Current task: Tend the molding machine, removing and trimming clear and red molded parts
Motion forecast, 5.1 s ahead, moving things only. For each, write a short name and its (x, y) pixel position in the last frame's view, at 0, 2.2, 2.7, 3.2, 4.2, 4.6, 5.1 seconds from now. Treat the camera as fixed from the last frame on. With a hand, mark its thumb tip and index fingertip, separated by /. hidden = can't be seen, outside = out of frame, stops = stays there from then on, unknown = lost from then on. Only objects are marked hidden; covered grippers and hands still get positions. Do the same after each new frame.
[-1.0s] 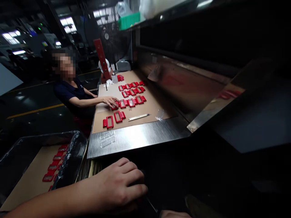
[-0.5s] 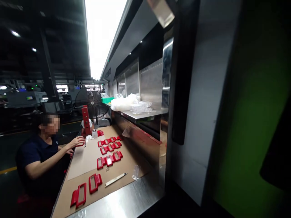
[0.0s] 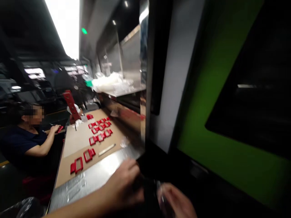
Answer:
clear rectangular plastic part: (76, 190) (76, 190) (76, 190) (78, 187) (104, 215) outside outside
clear rectangular plastic part: (161, 195) outside hidden hidden hidden hidden hidden
left hand: (139, 189)/(139, 181) outside outside (78, 201)/(78, 186) (69, 209)/(73, 198) (110, 216)/outside outside
right hand: (161, 182)/(161, 199) outside unknown

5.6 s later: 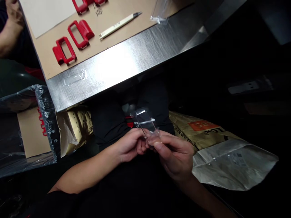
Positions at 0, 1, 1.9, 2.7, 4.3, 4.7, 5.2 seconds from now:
clear rectangular plastic part: (148, 125) (153, 123) (150, 123) (142, 123) hidden hidden hidden
right hand: (154, 142)/(149, 147) (157, 130)/(152, 136) (157, 134)/(151, 139) (201, 161)/(181, 173) unknown

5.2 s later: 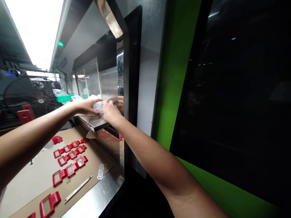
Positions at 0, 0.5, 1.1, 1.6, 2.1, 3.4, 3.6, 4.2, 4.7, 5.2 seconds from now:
stack of clear plastic parts: (100, 107) (105, 110) (105, 114) (103, 117) (100, 121) (87, 122) (80, 123) outside hidden outside
left hand: (101, 115)/(104, 100) (103, 116)/(106, 103) (105, 121)/(109, 105) (99, 125)/(106, 109) (102, 127)/(100, 110) (89, 133)/(88, 114) (80, 134)/(78, 114) unknown
right hand: (105, 112)/(106, 105) (109, 116)/(107, 112) (104, 125)/(107, 103) (108, 123)/(99, 113) (105, 123)/(97, 115) (89, 126)/(84, 116) (85, 126)/(74, 117) outside outside outside

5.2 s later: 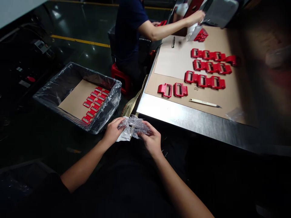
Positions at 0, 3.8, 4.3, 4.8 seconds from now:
thin trimming tool: hidden (167, 140) (164, 143) (273, 192)
left hand: (125, 125)/(126, 119) (164, 138)/(166, 136) (168, 138)/(166, 138) (268, 170)/(252, 170)

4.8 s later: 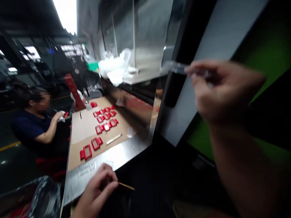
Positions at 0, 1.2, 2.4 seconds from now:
right hand: (192, 73)/(191, 68) (153, 203)/(151, 200) unknown

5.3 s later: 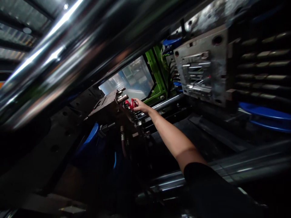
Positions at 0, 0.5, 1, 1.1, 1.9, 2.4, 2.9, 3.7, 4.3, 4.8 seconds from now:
green sliding machine door: hidden hidden (9, 200) outside hidden hidden hidden hidden hidden hidden
red molded plastic frame: (128, 104) (138, 108) hidden hidden hidden hidden hidden hidden hidden hidden
red molded plastic frame: (133, 104) (143, 107) hidden hidden hidden hidden hidden hidden hidden hidden
right hand: (133, 110)/(132, 100) (142, 116)/(141, 100) unknown

